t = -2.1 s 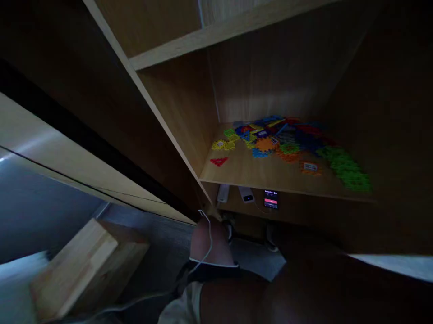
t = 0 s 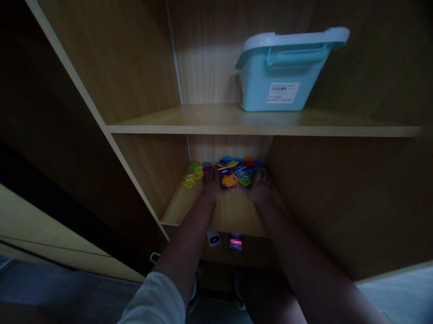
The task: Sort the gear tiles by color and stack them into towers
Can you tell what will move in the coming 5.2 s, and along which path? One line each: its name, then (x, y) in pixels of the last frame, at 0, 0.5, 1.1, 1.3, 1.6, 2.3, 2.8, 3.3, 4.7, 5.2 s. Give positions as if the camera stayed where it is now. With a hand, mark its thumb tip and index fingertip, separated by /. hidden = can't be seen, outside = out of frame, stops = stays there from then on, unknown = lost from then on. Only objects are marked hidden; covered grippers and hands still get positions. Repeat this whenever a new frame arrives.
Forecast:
pile of colorful gear tiles: (231, 172) (229, 172) (237, 175) (238, 176) (240, 176) (239, 176) (237, 176) (238, 177) (237, 178) (243, 177)
large orange gear: (229, 181) (227, 180) (234, 186) (234, 187) (235, 185) (244, 179) hidden hidden hidden hidden
left hand: (234, 188)/(219, 172) (204, 173)/(193, 171) (219, 170)/(215, 168) unknown
right hand: (239, 183)/(259, 170) (245, 181)/(257, 169) (233, 185)/(242, 170) (229, 192)/(235, 173) (231, 188)/(234, 179) (240, 179)/(245, 174) (254, 163)/(253, 162) (234, 171)/(238, 162) (252, 162)/(254, 158) (235, 170)/(239, 162)

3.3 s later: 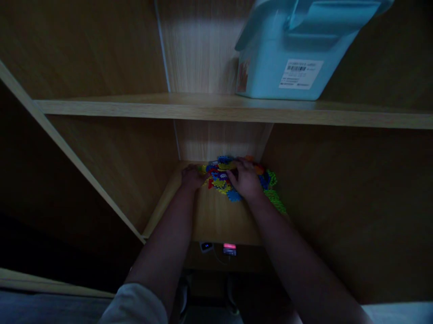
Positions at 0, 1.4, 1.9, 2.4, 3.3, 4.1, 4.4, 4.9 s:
pile of colorful gear tiles: (233, 177) (233, 178) (240, 178) (248, 179) (253, 180) (244, 180) (244, 180) (250, 179)
left hand: (210, 174)/(203, 170) (212, 170)/(210, 164) unknown
right hand: (229, 171)/(234, 161) (249, 161)/(250, 157) (230, 170)/(235, 161) (208, 184)/(215, 167) (223, 172)/(228, 158) (252, 163)/(260, 155) (246, 162)/(255, 154) (231, 172)/(234, 167)

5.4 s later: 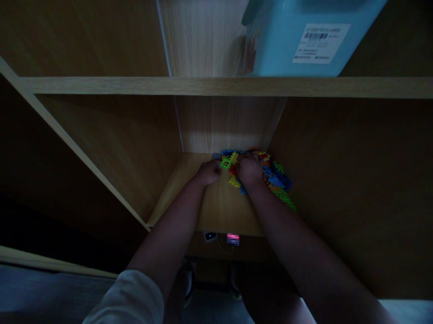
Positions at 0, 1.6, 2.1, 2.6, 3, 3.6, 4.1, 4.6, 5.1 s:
yellow gear tile: hidden hidden (200, 163) (205, 165) (207, 159) (207, 157) (211, 160) (213, 165) (215, 165)
yellow gear tile: (234, 158) (221, 161) (213, 171) (215, 173) (224, 159) (225, 156) (216, 164) stops
left hand: (224, 172)/(224, 165) (199, 162)/(196, 158) (197, 166)/(197, 166) (206, 169)/(205, 162) (211, 160)/(207, 160) (208, 156)/(208, 155) (211, 158)/(211, 158) (212, 157)/(215, 161) (214, 160)/(216, 162)
right hand: (240, 163)/(239, 160) (223, 169)/(221, 167) (217, 178)/(213, 176) (217, 175)/(217, 174) (230, 162)/(227, 160) (226, 161)/(227, 160) (221, 170)/(214, 171) (216, 173)/(209, 171) (215, 172)/(210, 168)

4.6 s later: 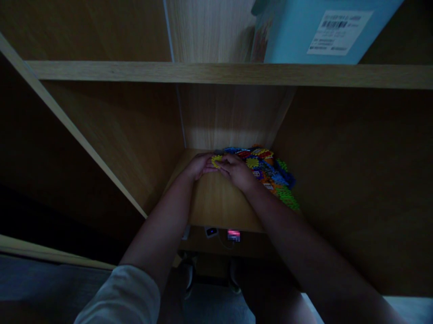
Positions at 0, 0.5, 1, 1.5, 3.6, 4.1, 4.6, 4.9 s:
yellow gear tile: (216, 161) (218, 161) (209, 164) hidden hidden (194, 151) stops
yellow gear tile: (217, 161) (218, 160) (209, 163) hidden hidden (194, 150) stops
left hand: (216, 153)/(218, 157) (217, 156)/(219, 158) (207, 158)/(207, 159) (210, 164)/(198, 157) unknown
right hand: (219, 170)/(212, 167) (219, 169)/(213, 165) (220, 169)/(215, 160) (226, 164)/(220, 158) (230, 164)/(225, 163) (231, 164)/(226, 163) (252, 159)/(257, 153) (251, 160)/(253, 156)

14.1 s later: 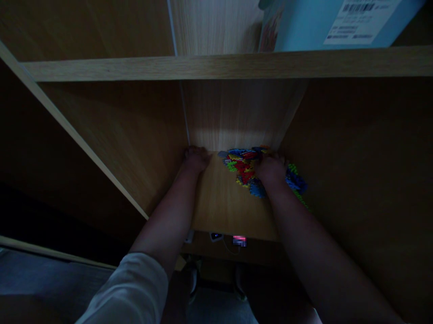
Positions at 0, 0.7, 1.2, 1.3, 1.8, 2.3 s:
dark blue square tile: hidden (231, 149) (228, 163) (229, 171) (230, 176) (230, 176)
right hand: (259, 160)/(264, 158) (250, 153)/(245, 148) (253, 151)/(255, 147) (250, 152)/(255, 147) (242, 153)/(246, 150) (244, 155)/(248, 151)

